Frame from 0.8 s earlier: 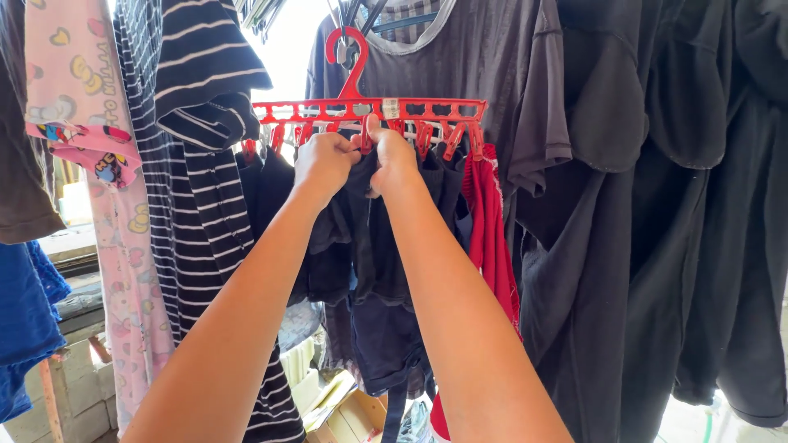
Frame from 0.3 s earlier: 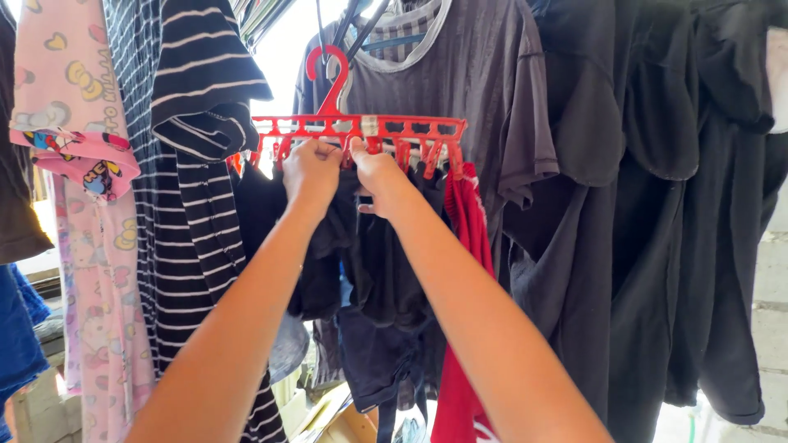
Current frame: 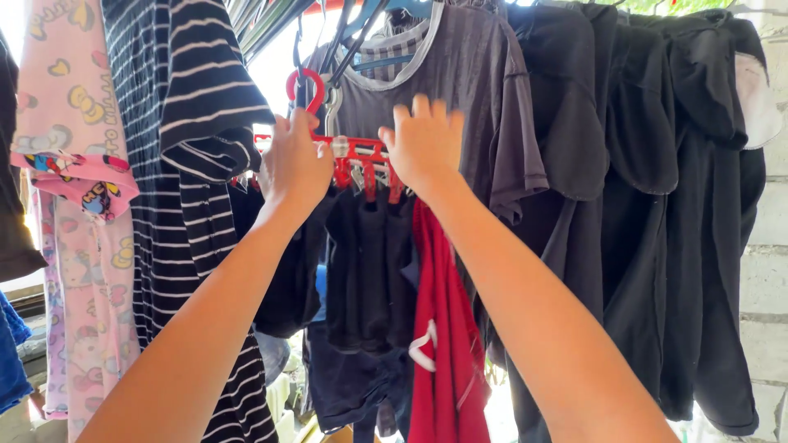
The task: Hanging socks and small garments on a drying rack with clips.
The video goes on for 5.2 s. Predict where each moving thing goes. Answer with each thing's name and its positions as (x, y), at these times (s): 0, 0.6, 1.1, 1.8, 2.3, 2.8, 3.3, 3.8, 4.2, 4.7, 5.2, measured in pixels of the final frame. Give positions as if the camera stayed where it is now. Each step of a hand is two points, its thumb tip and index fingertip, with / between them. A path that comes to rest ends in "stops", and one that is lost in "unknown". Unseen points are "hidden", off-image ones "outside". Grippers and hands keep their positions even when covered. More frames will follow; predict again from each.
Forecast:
red clip hanger with dark socks and red shorts: (330, 148) (343, 107) (352, 99) (362, 131) (273, 95) (201, 21) (228, 30) (196, 5) (181, 2) outside outside
black and white striped T-shirt: (185, 209) (185, 209) (185, 209) (185, 209) (139, 144) (107, 122) (77, 120) (75, 104) (110, 84) (73, 74) (34, 50)
left hand: (325, 147)/(312, 125) (335, 113)/(321, 86) (336, 98)/(328, 94) (240, 85)/(236, 66) (200, 109)/(183, 61) (149, 94)/(139, 77) (142, 88)/(135, 72) (130, 79)/(127, 75) (136, 65)/(131, 41) (164, 19)/outside outside
right hand: (385, 115)/(401, 106) (368, 105)/(387, 114) (413, 108)/(436, 120) (429, 106)/(469, 109) (303, 62)/(308, 57) outside outside outside outside outside outside

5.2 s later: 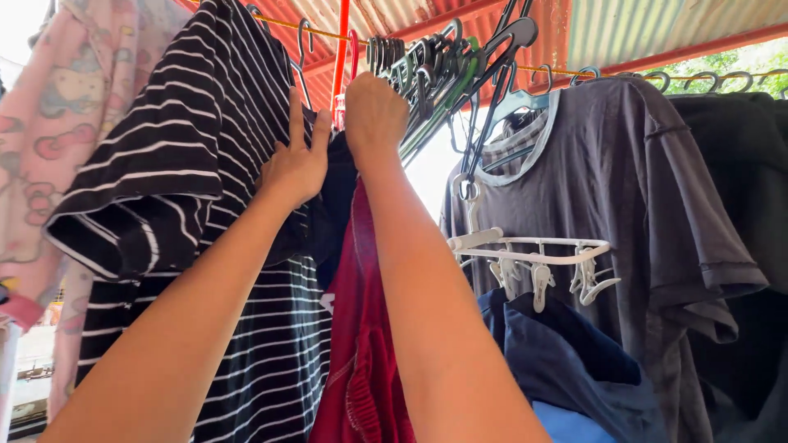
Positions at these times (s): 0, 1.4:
black and white striped T-shirt: (215, 221) (236, 261)
left hand: (326, 115)/(290, 89) (382, 248)/(365, 215)
right hand: (365, 90)/(365, 95) (389, 246)/(392, 188)

